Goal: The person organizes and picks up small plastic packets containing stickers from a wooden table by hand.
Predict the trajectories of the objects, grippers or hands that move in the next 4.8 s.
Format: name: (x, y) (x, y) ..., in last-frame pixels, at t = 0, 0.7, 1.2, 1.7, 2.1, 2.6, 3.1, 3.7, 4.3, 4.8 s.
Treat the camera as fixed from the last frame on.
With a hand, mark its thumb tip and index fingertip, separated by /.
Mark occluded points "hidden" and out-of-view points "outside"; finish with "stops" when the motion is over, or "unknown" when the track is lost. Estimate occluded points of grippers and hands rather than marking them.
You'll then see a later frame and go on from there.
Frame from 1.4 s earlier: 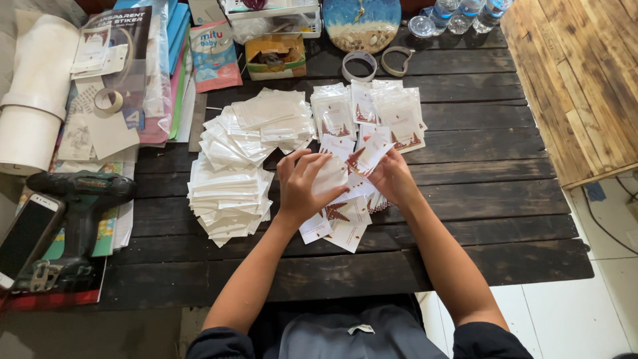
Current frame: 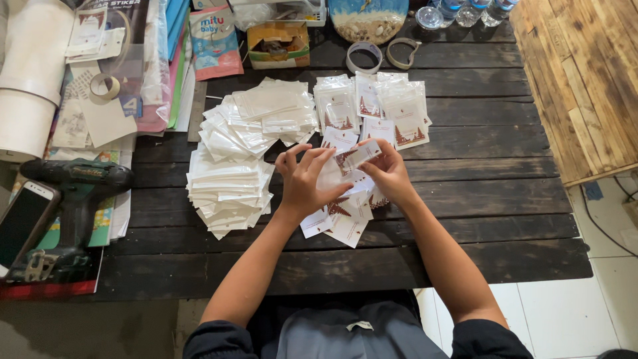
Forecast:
white card with red tree print: (359, 157) (354, 157) (340, 164) (330, 165) (316, 162) (319, 164) (325, 168) (353, 181) (345, 185) (349, 179)
clear plastic packet sleeve: (331, 173) (329, 174) (333, 168) (327, 165) (316, 162) (319, 164) (325, 168) (353, 180) (345, 183) (349, 177)
left hand: (352, 184)/(333, 151) (349, 181)/(334, 152) (350, 181)/(330, 145) (348, 180)/(337, 149) (351, 180)/(350, 159) (354, 187)/(358, 166) (355, 182)/(352, 162) (346, 178)/(331, 155) (340, 168)/(330, 158) (328, 160)/(330, 151)
right hand: (361, 166)/(362, 143) (355, 168)/(363, 135) (346, 186)/(358, 134) (353, 170)/(357, 135) (345, 168)/(351, 144) (344, 169)/(351, 150) (345, 168)/(350, 153) (357, 163)/(358, 159) (344, 168)/(348, 169) (362, 150)/(351, 158)

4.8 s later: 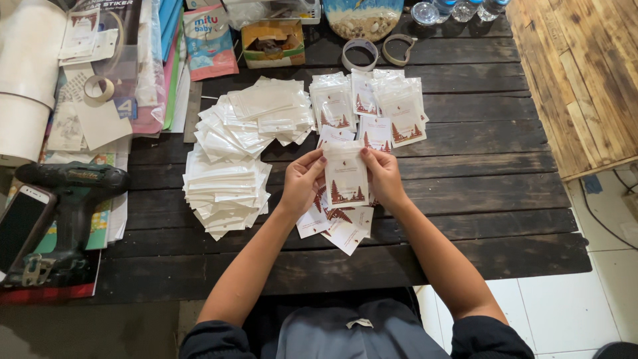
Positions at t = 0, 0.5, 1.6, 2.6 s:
white card with red tree print: (346, 177) (349, 178) (334, 152) (410, 113)
clear plastic packet sleeve: (346, 175) (349, 176) (334, 151) (411, 111)
left hand: (324, 158)/(326, 149) (329, 162)/(335, 156) (327, 182)/(312, 126) (318, 168)/(319, 141)
right hand: (358, 148)/(347, 155) (361, 148)/(352, 152) (349, 168)/(353, 131) (412, 132)/(423, 108)

